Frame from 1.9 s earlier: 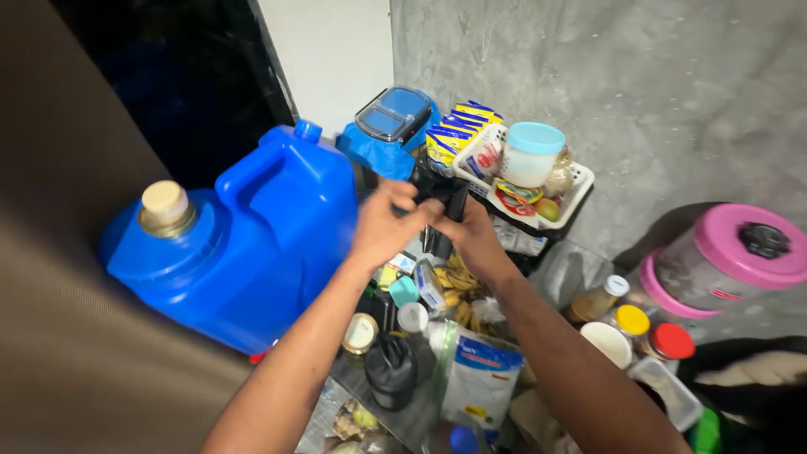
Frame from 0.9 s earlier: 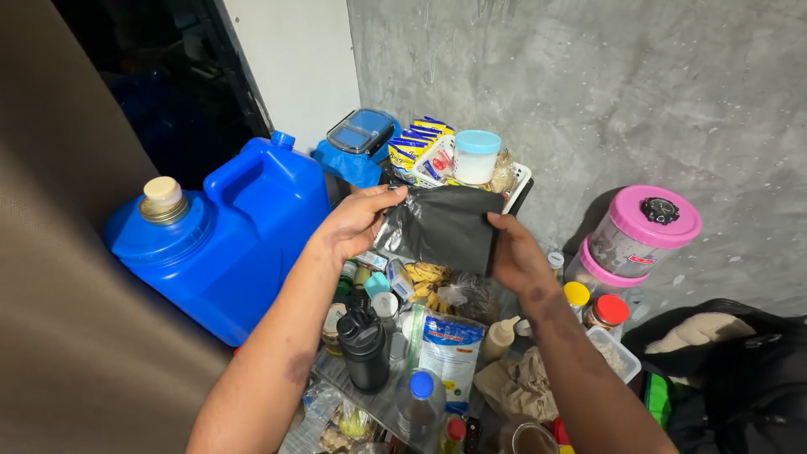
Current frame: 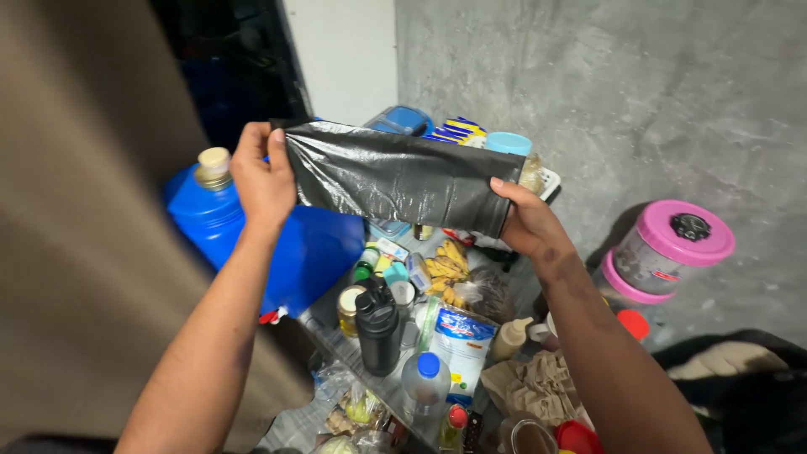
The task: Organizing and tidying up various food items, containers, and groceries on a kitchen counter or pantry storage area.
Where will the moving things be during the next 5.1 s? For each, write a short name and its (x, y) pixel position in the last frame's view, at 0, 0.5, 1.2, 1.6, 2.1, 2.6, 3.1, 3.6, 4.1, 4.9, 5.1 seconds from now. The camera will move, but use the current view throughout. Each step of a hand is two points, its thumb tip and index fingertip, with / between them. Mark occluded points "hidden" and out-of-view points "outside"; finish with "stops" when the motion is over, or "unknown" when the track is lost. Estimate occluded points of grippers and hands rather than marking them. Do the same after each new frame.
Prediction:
black trash bag: (391, 177) (303, 209) (254, 249) (237, 255) (241, 255) (263, 279) (358, 313) (334, 287) (327, 207) (345, 201) (362, 172)
roll of black trash bags: (507, 197) (446, 204) (416, 217) (427, 212) (432, 201) (397, 194) (381, 196) (391, 201) hidden hidden hidden
left hand: (277, 130)/(276, 134) (117, 191)/(126, 195) (2, 265)/(12, 275) outside outside (193, 225)/(146, 201) (375, 229)/(362, 249) (321, 220)/(314, 222) (318, 162)/(318, 166) (349, 160)/(349, 165) (372, 147)/(366, 145)
right hand: (494, 183)/(478, 172) (438, 176)/(418, 169) (407, 202)/(392, 197) (413, 182)/(394, 189) (424, 166)/(406, 172) (389, 164)/(379, 183) (365, 167)/(376, 177) (389, 181)/(401, 183) (388, 201)/(388, 194) (379, 113)/(355, 122) (394, 107)/(395, 110)

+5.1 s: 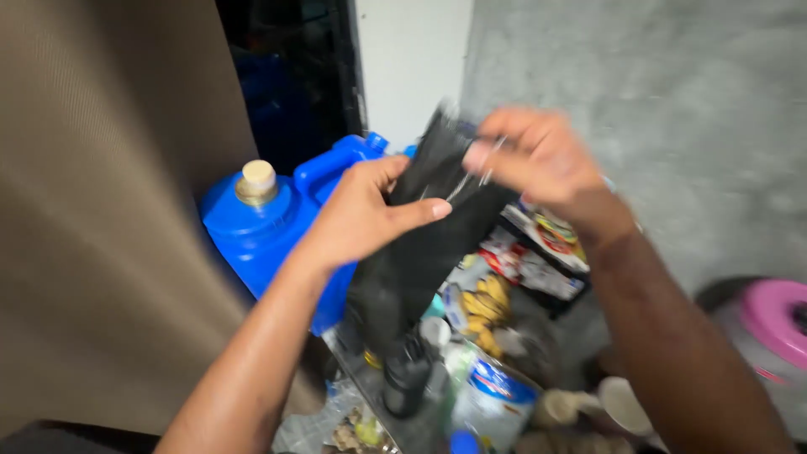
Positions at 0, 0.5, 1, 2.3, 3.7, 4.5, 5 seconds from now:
black trash bag: (422, 233) outside outside hidden outside outside outside
left hand: (441, 209)/(433, 201) (531, 337)/(525, 342) outside unknown
right hand: (475, 159)/(475, 160) outside unknown

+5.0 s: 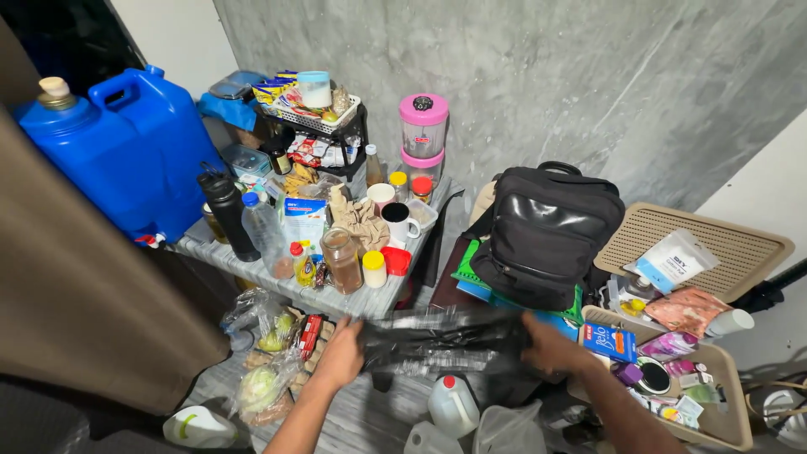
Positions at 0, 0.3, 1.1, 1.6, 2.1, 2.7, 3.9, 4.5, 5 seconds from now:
black trash bag: (444, 344) (491, 220) (450, 398) (460, 308) (395, 399) (275, 379) (193, 349) (239, 288) (293, 321)
clear plastic bottle with blue cap: (266, 235) (266, 235) (266, 235) (266, 235) (266, 235) (266, 235) (220, 255) (288, 298) hidden
left hand: (357, 348)/(360, 321) (392, 293)/(378, 257) (361, 380)/(361, 353) (352, 343)/(358, 306) (283, 414)/(293, 368) (172, 435)/(154, 402) (183, 321)/(155, 295) (216, 298)/(206, 265) (271, 341)/(251, 314)
right hand: (522, 358)/(522, 315) (546, 302)/(559, 291) (542, 366)/(537, 355) (543, 371)/(536, 358) (488, 358)/(457, 343) (368, 336)/(336, 325) (220, 214)/(216, 198) (282, 278)/(277, 262) (391, 233)/(389, 232)

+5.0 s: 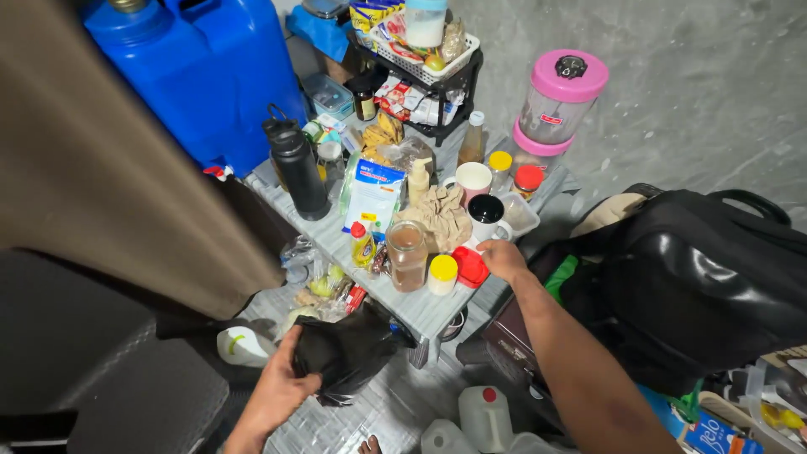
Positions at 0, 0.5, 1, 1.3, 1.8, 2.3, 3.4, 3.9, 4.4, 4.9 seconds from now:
black trash bag: (347, 353) (382, 379) (427, 385) (441, 422) outside outside outside outside outside outside
white tissue: hidden (483, 234) (438, 325) hidden hidden hidden hidden hidden hidden hidden
clear plastic bag: outside outside outside outside outside outside hidden hidden outside (529, 450)
left hand: (317, 378)/(301, 329) (358, 390)/(339, 341) (397, 399)/(381, 337) (423, 453)/(412, 372) outside/(459, 424) outside/(500, 435) outside outside outside outside/(555, 447)
right hand: (485, 252)/(482, 247) (494, 236)/(489, 222) (462, 349)/(464, 327) (448, 411)/(437, 392) outside outside outside outside outside outside

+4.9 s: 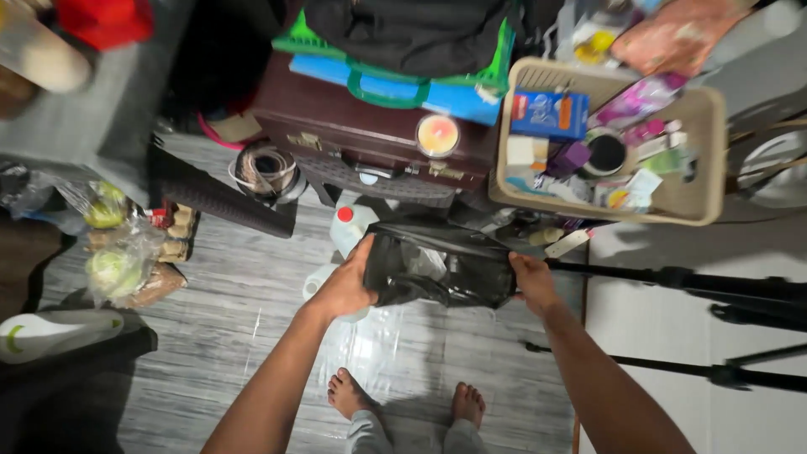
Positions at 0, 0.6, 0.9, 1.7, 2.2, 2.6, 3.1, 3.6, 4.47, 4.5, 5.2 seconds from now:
black trash bag: (439, 265) (417, 280) (406, 314) hidden hidden hidden hidden hidden hidden hidden hidden
red square lid: (86, 18) (86, 18) (86, 18) (105, 46) (67, 13) outside outside outside outside outside outside
left hand: (376, 296)/(367, 232) (356, 310)/(344, 288) (274, 370)/(268, 342) outside outside outside outside outside outside outside outside
right hand: (512, 253)/(507, 258) (485, 303)/(485, 293) (350, 292)/(347, 276) (95, 77)/outside (12, 23)/outside outside outside outside outside outside outside

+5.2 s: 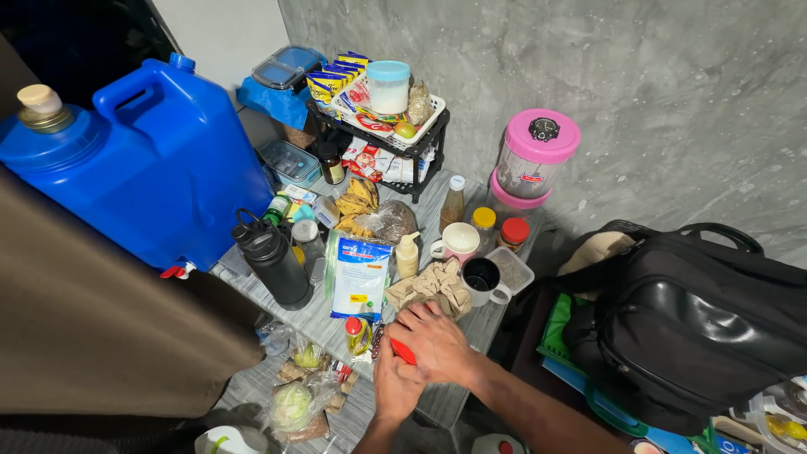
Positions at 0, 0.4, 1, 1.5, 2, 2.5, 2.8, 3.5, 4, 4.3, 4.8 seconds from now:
red square lid: (405, 349) (412, 336) (411, 326) (411, 326) (411, 326) (411, 326) (411, 326) (411, 326) (411, 326) (411, 326) hidden
white mug with black interior: (482, 280) (482, 280) (479, 277) (484, 284) (487, 281) (489, 279) (489, 277) (482, 239) (258, 237) outside outside
pink mug with cream interior: (459, 241) (459, 241) (459, 241) (459, 241) (460, 234) (463, 239) (465, 241) (441, 188) (121, 335) outside outside
left hand: (428, 369)/(394, 330) (429, 370)/(390, 327) (370, 373)/(362, 358) (353, 316)/(351, 307) (463, 241)/(454, 226) (458, 253)/(448, 245) (450, 252)/(445, 248) (415, 202)/(416, 195) (58, 411)/(63, 410) outside outside
right hand: (403, 368)/(395, 335) (404, 342)/(403, 303) (493, 295)/(506, 271) (485, 307)/(490, 313) (486, 307)/(488, 313) (490, 302)/(490, 307) (487, 300)/(489, 308) (488, 270)/(486, 273) (290, 272)/(297, 274) outside outside

